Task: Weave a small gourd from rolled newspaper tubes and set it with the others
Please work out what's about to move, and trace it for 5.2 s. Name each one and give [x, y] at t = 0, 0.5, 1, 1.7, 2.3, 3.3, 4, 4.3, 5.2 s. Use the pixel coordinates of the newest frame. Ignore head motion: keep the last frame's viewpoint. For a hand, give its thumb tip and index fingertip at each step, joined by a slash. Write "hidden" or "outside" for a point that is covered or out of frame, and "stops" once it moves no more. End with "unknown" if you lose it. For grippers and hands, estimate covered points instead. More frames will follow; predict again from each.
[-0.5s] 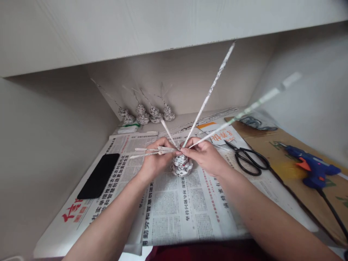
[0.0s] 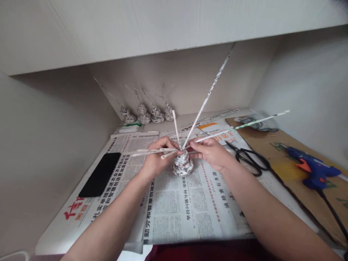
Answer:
partly woven newspaper gourd: [183, 164] [183, 165] [180, 165] [177, 166] [176, 166] [174, 168] [176, 164] stops
left hand: [184, 153]/[172, 153] [184, 153]/[177, 152] [183, 152]/[175, 152] [180, 150]/[175, 151] [181, 151]/[175, 151] [179, 150]/[176, 150] [176, 148]/[175, 150] stops
right hand: [187, 144]/[187, 146] [184, 143]/[189, 151] [184, 149]/[181, 148] [187, 155]/[182, 153] [181, 152]/[187, 149] [186, 155]/[174, 150] [183, 152]/[181, 149] [187, 152]/[184, 151] [192, 153]/[183, 155]

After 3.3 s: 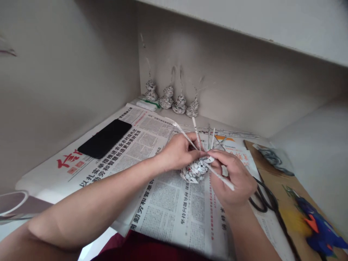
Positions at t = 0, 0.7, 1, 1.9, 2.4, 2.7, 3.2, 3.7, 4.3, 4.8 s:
right hand: [213, 162]/[209, 152] [210, 157]/[209, 153] [211, 159]/[210, 156] [218, 163]/[208, 161] [213, 166]/[205, 161] [210, 168]/[205, 163] [213, 160]/[210, 154] [211, 164]/[206, 160] stops

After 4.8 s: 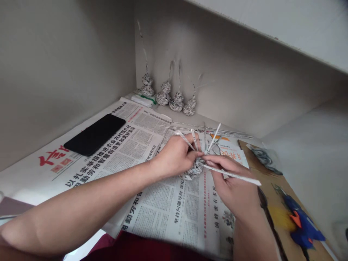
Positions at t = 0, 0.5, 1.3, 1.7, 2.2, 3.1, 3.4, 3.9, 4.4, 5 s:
right hand: [212, 164]/[204, 159] [209, 167]/[201, 164] [209, 168]/[199, 166] [209, 173]/[198, 167] [208, 164]/[199, 163] [208, 158]/[200, 166] [205, 160]/[200, 162] [206, 174]/[198, 167] [195, 176]/[193, 167] [195, 171]/[194, 165]

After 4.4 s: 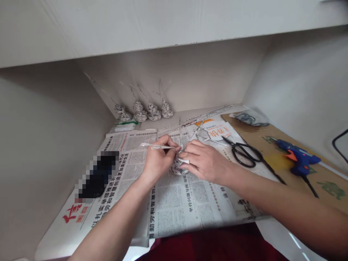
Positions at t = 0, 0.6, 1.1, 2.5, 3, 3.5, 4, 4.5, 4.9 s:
left hand: [178, 147]/[174, 151] [177, 145]/[173, 148] [177, 146]/[173, 148] [176, 145]/[171, 148] [178, 144]/[172, 147] [185, 155]/[179, 147] [184, 152]/[181, 152] [181, 151]/[178, 152] [180, 150]/[176, 147]
right hand: [181, 167]/[179, 161] [181, 164]/[180, 159] [182, 164]/[179, 159] [178, 162]/[180, 162] [180, 150]/[183, 151] [183, 145]/[189, 150] [187, 147]/[187, 145] [190, 151]/[186, 152] [183, 149]/[185, 150]

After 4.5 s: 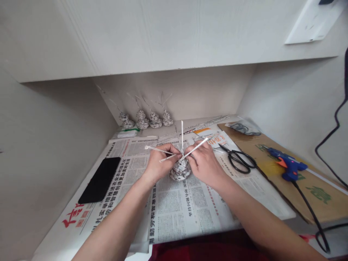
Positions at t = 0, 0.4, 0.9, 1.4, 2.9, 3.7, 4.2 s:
left hand: [181, 156]/[179, 157] [181, 155]/[177, 152] [174, 148]/[172, 144] [179, 151]/[181, 156] [180, 155]/[181, 155] [176, 150]/[174, 151] [177, 152]/[180, 150]
right hand: [189, 156]/[186, 157] [183, 154]/[185, 155] [178, 142]/[177, 143] [180, 145]/[183, 147] [179, 142]/[179, 145] [183, 144]/[185, 149] [178, 144]/[179, 148]

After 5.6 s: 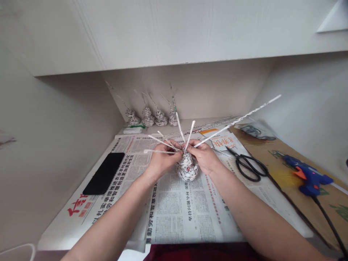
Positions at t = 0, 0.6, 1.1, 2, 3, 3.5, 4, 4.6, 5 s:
left hand: [184, 153]/[181, 150] [184, 153]/[183, 145] [184, 153]/[184, 147] [187, 162]/[185, 153] [186, 158]/[186, 157] [189, 161]/[185, 156] [190, 160]/[181, 151] [189, 159]/[183, 152] [189, 158]/[181, 156]
right hand: [184, 146]/[185, 146] [193, 145]/[199, 149] [186, 147]/[187, 152] [187, 146]/[185, 149] [185, 150]/[184, 149] [186, 151]/[186, 151] [189, 150]/[184, 149] [188, 153]/[189, 150] [193, 152]/[188, 150]

